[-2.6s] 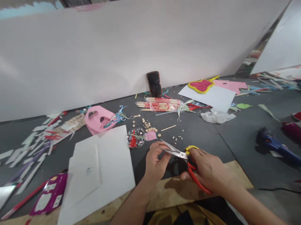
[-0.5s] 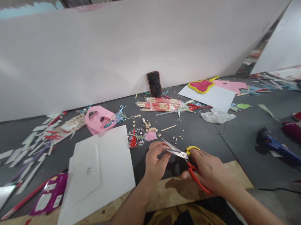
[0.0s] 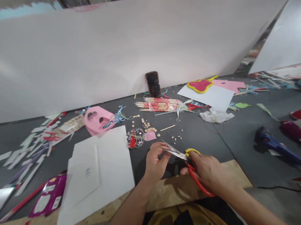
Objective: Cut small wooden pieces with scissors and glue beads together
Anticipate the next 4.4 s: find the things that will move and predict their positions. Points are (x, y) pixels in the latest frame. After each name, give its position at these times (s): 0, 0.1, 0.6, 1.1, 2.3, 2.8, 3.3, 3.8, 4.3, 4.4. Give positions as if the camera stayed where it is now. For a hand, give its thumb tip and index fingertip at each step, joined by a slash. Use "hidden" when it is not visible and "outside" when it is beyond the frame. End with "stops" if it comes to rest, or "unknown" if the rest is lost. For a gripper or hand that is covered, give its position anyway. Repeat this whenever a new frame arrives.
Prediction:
right hand: (187, 165)/(191, 163) (187, 164)/(191, 163) (185, 168)/(190, 163) (184, 165)/(188, 158) (184, 166)/(188, 160) (185, 165)/(189, 158) (186, 168)/(182, 148) stops

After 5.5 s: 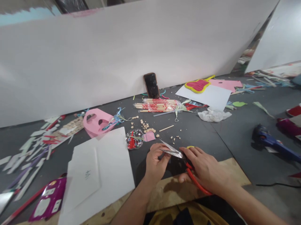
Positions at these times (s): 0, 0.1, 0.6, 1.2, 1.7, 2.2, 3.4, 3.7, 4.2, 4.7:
right hand: (183, 169)/(180, 150) (180, 169)/(179, 151) (179, 165)/(180, 153) (179, 171)/(179, 151) (180, 164)/(180, 154) (181, 169)/(179, 152) (179, 170)/(179, 152) (180, 164)/(180, 155) (179, 166)/(179, 151) (185, 166)/(192, 161)

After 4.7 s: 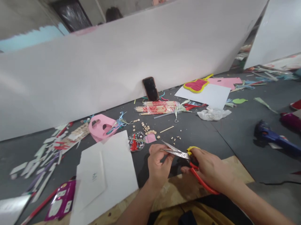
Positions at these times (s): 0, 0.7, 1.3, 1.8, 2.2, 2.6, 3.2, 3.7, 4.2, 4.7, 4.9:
scissors with red and yellow handles: (190, 159) (201, 159) (197, 155) (191, 156) (189, 158) (189, 160) (204, 134) (201, 130) stops
small wooden piece: (172, 151) (187, 151) (182, 147) (176, 149) (173, 151) (172, 151) hidden hidden hidden hidden hidden
left hand: (172, 151)/(173, 154) (188, 150)/(188, 151) (183, 147)/(182, 148) (177, 149)/(180, 151) (174, 150)/(176, 155) (173, 150)/(177, 153) (170, 143)/(171, 144) (169, 131)/(173, 131) (171, 98)/(172, 97) (174, 99)/(174, 101) (174, 116)/(175, 118)
right hand: (185, 166)/(192, 160) (200, 165)/(201, 155) (191, 157)/(197, 155) (186, 167)/(190, 153) (183, 163)/(189, 158) (184, 162)/(191, 161) (202, 137)/(208, 139) (204, 134)/(205, 131) stops

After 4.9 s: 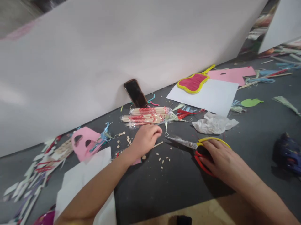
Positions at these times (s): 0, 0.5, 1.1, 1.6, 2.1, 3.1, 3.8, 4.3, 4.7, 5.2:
scissors with red and yellow handles: (197, 148) (196, 145) (213, 159) (225, 182) (231, 209) (225, 208) (221, 203) (219, 199) (216, 198) (213, 199)
left hand: (160, 132)/(162, 134) (154, 156)/(158, 155) (160, 161)/(163, 161) (149, 159)/(154, 158) (160, 165)/(161, 163) (159, 157)/(161, 159) (162, 152)/(166, 151) (163, 154)/(166, 155) (160, 159)/(162, 160) (158, 159)/(161, 159)
right hand: (200, 154)/(200, 147) (199, 152)/(200, 146) (212, 173)/(219, 163) (227, 201)/(233, 181) (225, 222)/(220, 185) (220, 216)/(213, 182) (216, 212)/(210, 182) (215, 210)/(209, 182) (213, 209)/(208, 181) (213, 209)/(206, 182)

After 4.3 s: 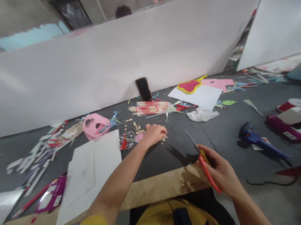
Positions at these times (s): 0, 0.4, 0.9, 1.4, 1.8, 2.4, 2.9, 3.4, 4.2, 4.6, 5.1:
scissors with red and yellow handles: (201, 154) (199, 155) (198, 155) (198, 154) (195, 154) (174, 162) (174, 165) (174, 164) (210, 156) (207, 157) (205, 157)
small wooden piece: hidden hidden hidden hidden (161, 140) (156, 149) (156, 150) (156, 151) hidden hidden hidden
left hand: (164, 134)/(166, 135) (161, 136)/(163, 138) (159, 136)/(162, 138) (163, 137)/(164, 141) (159, 140)/(161, 141) (158, 148)/(160, 151) (155, 147)/(159, 152) (157, 152)/(159, 154) (156, 134)/(160, 134) (159, 137)/(167, 137) (169, 139)/(169, 140)
right hand: (198, 158)/(196, 147) (197, 158)/(195, 147) (197, 158)/(194, 147) (197, 158)/(194, 148) (190, 166)/(190, 145) (172, 180)/(170, 155) (171, 170)/(167, 161) (171, 176)/(169, 157) (202, 157)/(204, 145) (200, 159)/(202, 145) (198, 159)/(201, 146)

